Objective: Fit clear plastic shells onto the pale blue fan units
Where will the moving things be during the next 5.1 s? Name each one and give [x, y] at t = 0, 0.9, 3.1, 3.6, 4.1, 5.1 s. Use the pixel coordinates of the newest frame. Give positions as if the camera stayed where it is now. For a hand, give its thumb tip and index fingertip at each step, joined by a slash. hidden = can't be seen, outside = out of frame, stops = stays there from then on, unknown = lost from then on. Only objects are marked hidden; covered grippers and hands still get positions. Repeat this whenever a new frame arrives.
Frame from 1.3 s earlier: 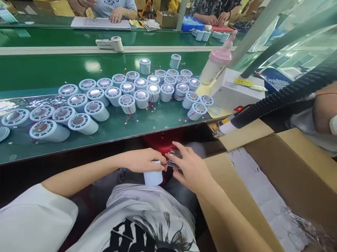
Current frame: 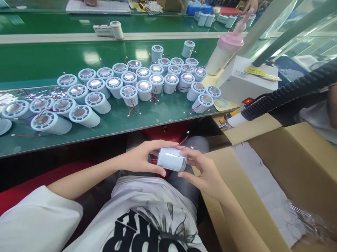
pale blue fan unit: [171, 159] [172, 163] [136, 63] [157, 50] stops
clear plastic shell: [175, 160] [176, 163] [136, 65] [157, 52] stops
pale blue fan unit: [129, 96] [129, 96] [129, 96] [124, 96] [147, 142] [169, 151]
left hand: [167, 177]/[180, 145] [163, 175]/[178, 147] [139, 46]/[137, 42] [118, 103]/[132, 98] [153, 122]/[153, 134] [167, 163]/[174, 140]
right hand: [179, 173]/[180, 154] [184, 158]/[180, 154] unknown

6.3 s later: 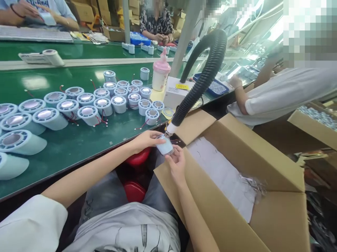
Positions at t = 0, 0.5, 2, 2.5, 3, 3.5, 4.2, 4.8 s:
pale blue fan unit: [164, 145] [158, 148] [150, 165] [149, 178] [142, 176] [140, 176] [137, 181] [137, 183]
clear plastic shell: hidden hidden hidden [167, 163] [145, 176] [141, 176] [139, 181] [140, 183]
left hand: [167, 142]/[168, 136] [156, 156]/[157, 140] [157, 149]/[158, 154] [158, 168]/[157, 170] [142, 193]/[149, 164] [136, 193]/[144, 160] [131, 201]/[142, 164] [129, 204]/[141, 166]
right hand: [166, 154]/[172, 147] [161, 162]/[167, 150] unknown

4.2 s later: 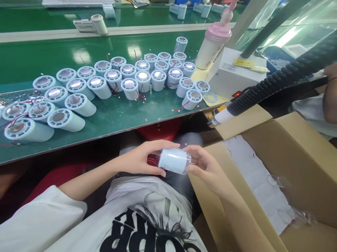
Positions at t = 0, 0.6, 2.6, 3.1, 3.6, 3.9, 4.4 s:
pale blue fan unit: [173, 161] [174, 163] hidden [141, 42] stops
clear plastic shell: [178, 162] [179, 164] hidden [141, 46] stops
pale blue fan unit: [130, 88] [130, 88] [130, 88] [126, 91] [142, 142] [157, 157] [167, 154]
clear plastic shell: hidden hidden hidden hidden [181, 158] [175, 153] [176, 157]
right hand: [185, 165]/[184, 153] [188, 149]/[179, 158] unknown

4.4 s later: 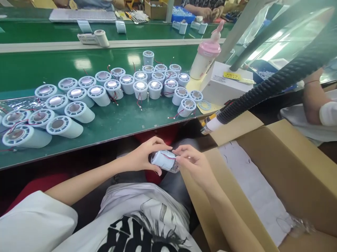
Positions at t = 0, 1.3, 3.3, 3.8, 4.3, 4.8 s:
pale blue fan unit: [164, 160] [140, 152] hidden hidden hidden hidden
clear plastic shell: [172, 163] [164, 158] hidden hidden [154, 172] [152, 165]
pale blue fan unit: [64, 127] [64, 127] [64, 127] [64, 127] [78, 152] [133, 169]
left hand: [163, 175]/[172, 150] [90, 189]/[74, 159] unknown
right hand: [176, 157]/[179, 165] [167, 166]/[169, 153] unknown

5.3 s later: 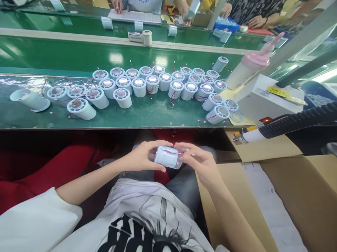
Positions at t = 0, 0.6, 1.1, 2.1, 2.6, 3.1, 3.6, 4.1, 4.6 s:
clear plastic shell: [174, 158] [175, 162] [179, 164] [180, 169] [187, 168] [185, 170] [190, 170] [192, 170] [179, 173]
pale blue fan unit: [167, 157] [169, 160] [172, 162] [173, 167] [171, 164] [174, 167] [169, 163] [169, 165] [174, 172]
left hand: [166, 172]/[173, 146] [167, 177]/[177, 146] [168, 180]/[181, 149] [165, 185]/[184, 153] [166, 181]/[181, 155] [166, 184]/[183, 157] [169, 178]/[185, 165] [169, 181]/[186, 175] [167, 193]/[187, 150]
right hand: [179, 158]/[178, 160] [178, 174]/[179, 156] [186, 170]/[183, 155] [189, 158]/[183, 162] [198, 163]/[191, 159] [193, 165]/[187, 159] [202, 162]/[192, 160] [201, 163]/[190, 160] [186, 166]/[175, 159]

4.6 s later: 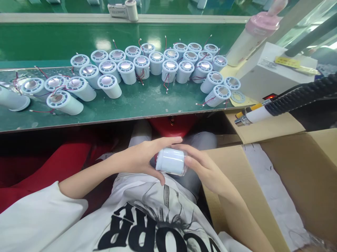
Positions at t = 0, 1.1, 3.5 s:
clear plastic shell: [175, 162] [176, 160] [159, 18]
pale blue fan unit: [171, 162] [171, 159] [159, 12]
pale blue fan unit: [109, 86] [109, 86] [130, 119]
left hand: [165, 183]/[182, 138] [167, 176]/[177, 144] [129, 103]/[137, 110]
right hand: [182, 155]/[171, 148] [185, 163]/[185, 141] [203, 156]/[192, 146]

